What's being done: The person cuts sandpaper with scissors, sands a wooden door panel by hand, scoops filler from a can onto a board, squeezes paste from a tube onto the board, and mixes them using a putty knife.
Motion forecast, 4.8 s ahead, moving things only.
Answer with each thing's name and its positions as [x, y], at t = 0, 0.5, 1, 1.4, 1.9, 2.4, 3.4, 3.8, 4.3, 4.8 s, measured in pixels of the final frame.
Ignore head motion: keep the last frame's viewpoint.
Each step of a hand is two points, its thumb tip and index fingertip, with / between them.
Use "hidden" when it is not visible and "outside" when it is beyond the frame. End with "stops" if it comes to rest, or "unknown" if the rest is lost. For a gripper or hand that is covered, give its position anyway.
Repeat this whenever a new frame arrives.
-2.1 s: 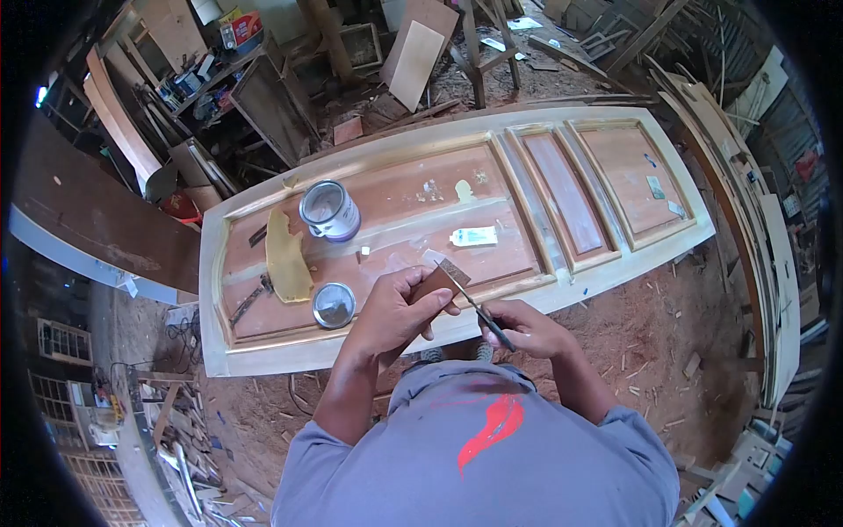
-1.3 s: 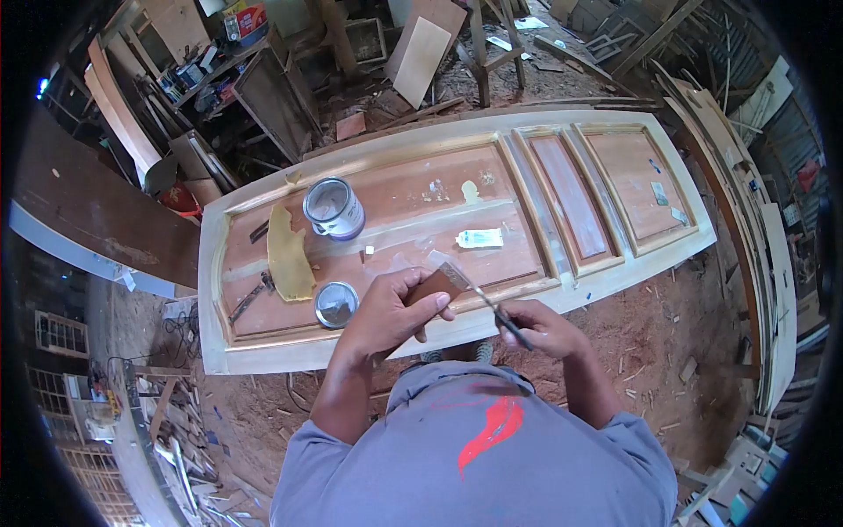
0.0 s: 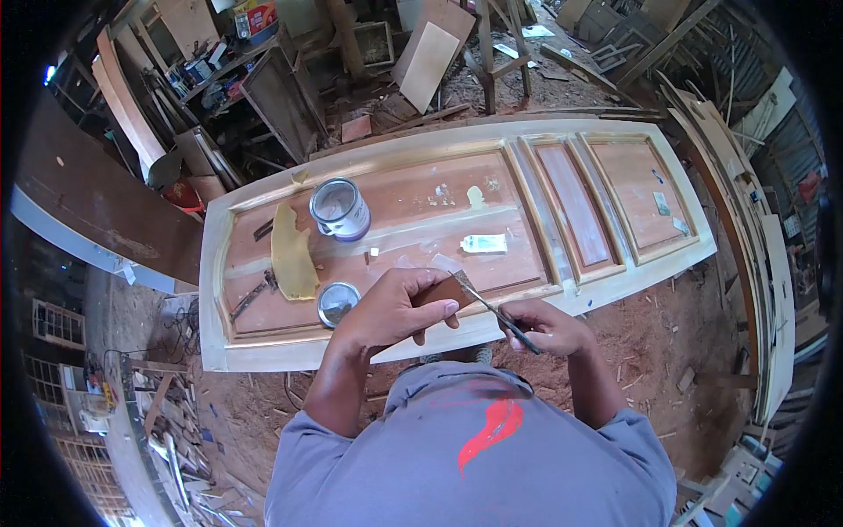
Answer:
black-handled scissors: [499, 315] [496, 313] [497, 307] [494, 306] [491, 301] [493, 294] [476, 293] [477, 293] stops
long brown sandpaper strip: [445, 292] [443, 290] [442, 282] [443, 280] [446, 283] [429, 259] [436, 260] stops
left hand: [457, 307]/[461, 300] [456, 302]/[460, 295] [453, 292]/[460, 282] [453, 291]/[460, 279] [458, 297]/[465, 281] [443, 266]/[442, 256] [451, 269]/[451, 254] [452, 271]/[455, 255] [454, 272]/[456, 262] [455, 273]/[458, 267]
right hand: [509, 348]/[517, 339] [509, 346]/[518, 335] [508, 333]/[519, 332] [507, 333]/[521, 329] [504, 326]/[513, 328] [496, 324]/[500, 321] [479, 322]/[489, 322] [480, 324]/[490, 323] [482, 327]/[492, 325] [487, 327]/[490, 320]

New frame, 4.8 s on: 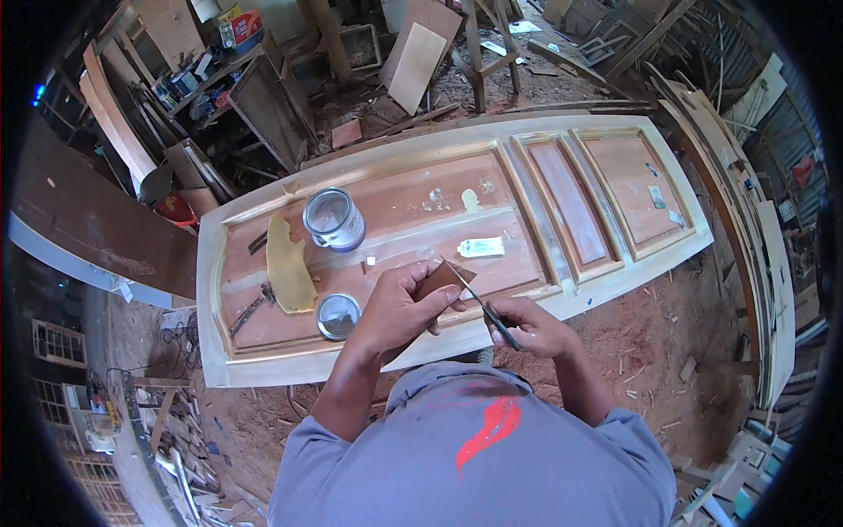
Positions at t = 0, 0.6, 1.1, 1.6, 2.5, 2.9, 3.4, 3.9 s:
black-handled scissors: [485, 308] [484, 310] [486, 310] [489, 308] [472, 311] [468, 316] [461, 310] [458, 310]
long brown sandpaper strip: [441, 279] [443, 280] [445, 279] [449, 279] [416, 322] [410, 327] [402, 322] [399, 325]
left hand: [456, 289]/[459, 282] [459, 291]/[460, 282] [461, 289]/[463, 281] [466, 289]/[466, 285] [460, 293]/[463, 295] [452, 299]/[457, 301] [450, 294]/[452, 297] [446, 298]/[448, 303]
right hand: [490, 340]/[493, 332] [491, 342]/[498, 334] [492, 337]/[506, 333] [497, 335]/[512, 334] [477, 323]/[489, 334] [472, 324]/[484, 337] [463, 319]/[476, 332] [460, 321]/[468, 332]

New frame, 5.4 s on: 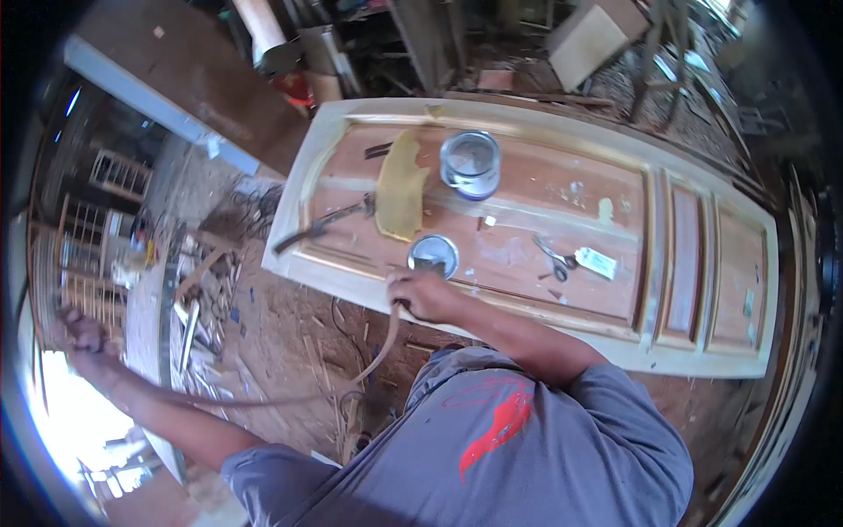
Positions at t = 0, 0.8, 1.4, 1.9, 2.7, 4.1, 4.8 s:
long brown sandpaper strip: [336, 391] [378, 384] [392, 181] [379, 218] [665, 379] hidden [794, 388]
yellow sandpaper sheet: [400, 188] [400, 188] [403, 190] [346, 205] [638, 422] hidden [793, 388]
left hand: [68, 321]/[70, 309] [349, 334]/[333, 325] [387, 205]/[372, 204] [326, 193]/[324, 192] [676, 402]/[696, 379] [799, 376]/[801, 373] unknown
right hand: [401, 303]/[392, 299] [399, 328]/[400, 325] [557, 329]/[555, 318] [559, 359]/[563, 349] [681, 435]/[707, 394] unknown

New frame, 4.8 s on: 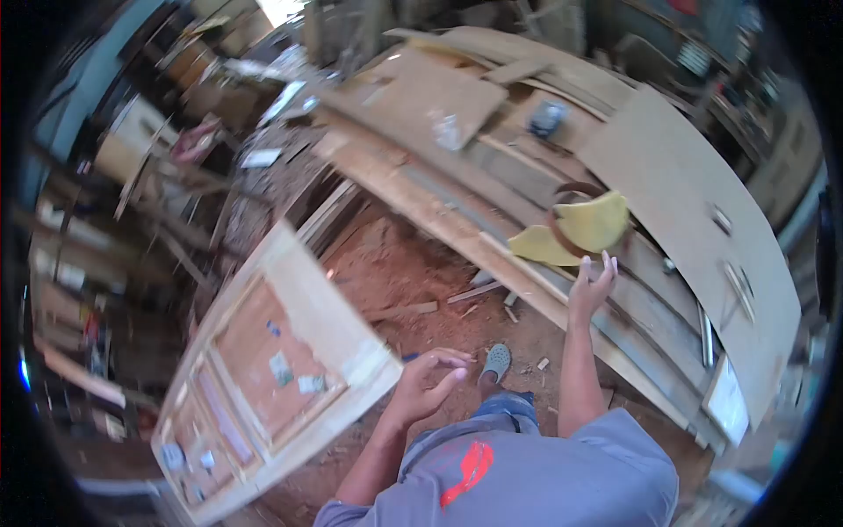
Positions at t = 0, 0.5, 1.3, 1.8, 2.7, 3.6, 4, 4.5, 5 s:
wide green-handled putty knife: [281, 369] [281, 369] [281, 369] [281, 369] [281, 369] [281, 369] [280, 373] [235, 427] [223, 444]
narrow putty knife: [312, 383] [312, 383] [312, 383] [312, 383] [312, 383] [312, 383] [312, 383] [312, 383] [293, 388]
left hand: [460, 376]/[462, 368] outside outside outside [181, 476]/[182, 478] [211, 474]/[213, 473] [230, 469]/[232, 466] [228, 436]/[234, 433] [215, 451]/[217, 448]
right hand: [584, 261]/[601, 256] [318, 467]/[314, 463] [223, 495]/[223, 492] [198, 480]/[198, 478] [179, 481]/[181, 479] [245, 421]/[251, 419] [272, 385]/[280, 382] [267, 422]/[269, 415] [289, 399]/[289, 394]

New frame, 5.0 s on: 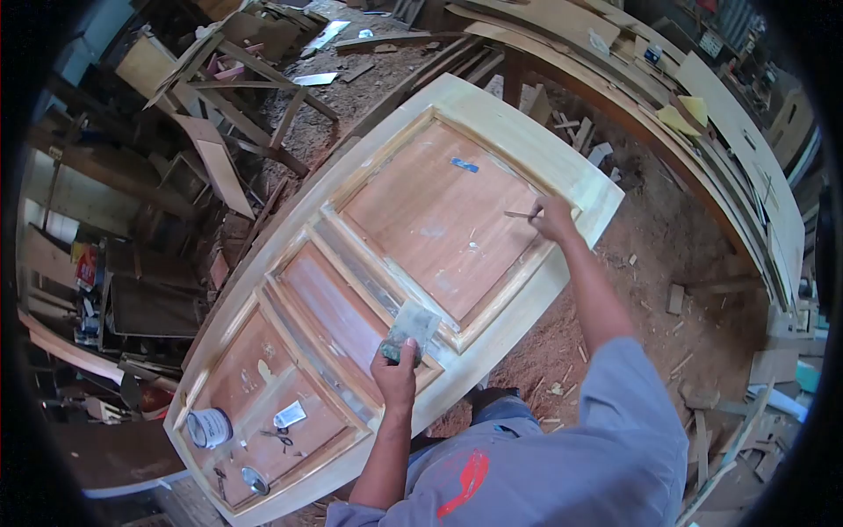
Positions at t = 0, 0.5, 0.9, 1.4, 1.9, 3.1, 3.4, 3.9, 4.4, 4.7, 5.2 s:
wide green-handled putty knife: [410, 332] [401, 377] [286, 445] [299, 486] [345, 488] [385, 490] [384, 487] [385, 485] [413, 500] [416, 503] [426, 509]
narrow putty knife: [524, 215] [413, 353] [317, 466] [319, 504] [369, 492] [437, 496] [440, 502] [451, 509] [457, 497] [455, 496] [492, 480]
left hand: [410, 340]/[409, 336] [408, 400]/[390, 374] [296, 473]/[292, 456] [294, 508]/[293, 491] [338, 510]/[330, 495] [382, 513]/[386, 519] [385, 509]/[386, 515] [381, 517]/[396, 511] outside stops
right hand: [533, 221]/[534, 213] [414, 383]/[406, 366] [338, 498]/[314, 497] outside [414, 526]/outside [426, 524]/[422, 520] outside/[426, 526] outside outside outside [489, 511]/[483, 504]

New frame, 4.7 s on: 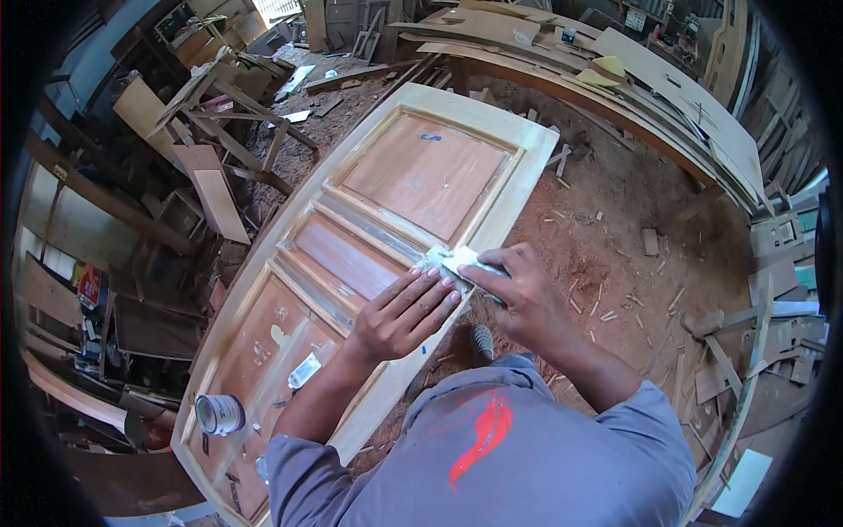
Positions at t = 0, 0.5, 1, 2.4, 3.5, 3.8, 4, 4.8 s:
wide green-handled putty knife: [437, 266] [448, 279] [469, 268] [469, 250] [478, 213] [472, 227] [462, 231] [392, 236]
narrow putty knife: [470, 263] [493, 231] [480, 246] [523, 228] [521, 240] [553, 213] [502, 222] [442, 244]
left hand: [438, 309]/[455, 289] [437, 311]/[452, 298] [460, 296]/[463, 280] [463, 261]/[459, 240] [471, 227]/[470, 210] [467, 242]/[459, 221] [461, 245]/[455, 223] [389, 251]/[380, 234]
right hand: [500, 299]/[466, 272] [501, 250]/[489, 224] [495, 244]/[490, 256] [525, 230]/[529, 238] [527, 243]/[530, 251] [552, 224]/[547, 205] [532, 247]/[509, 225] [478, 246]/[452, 239]

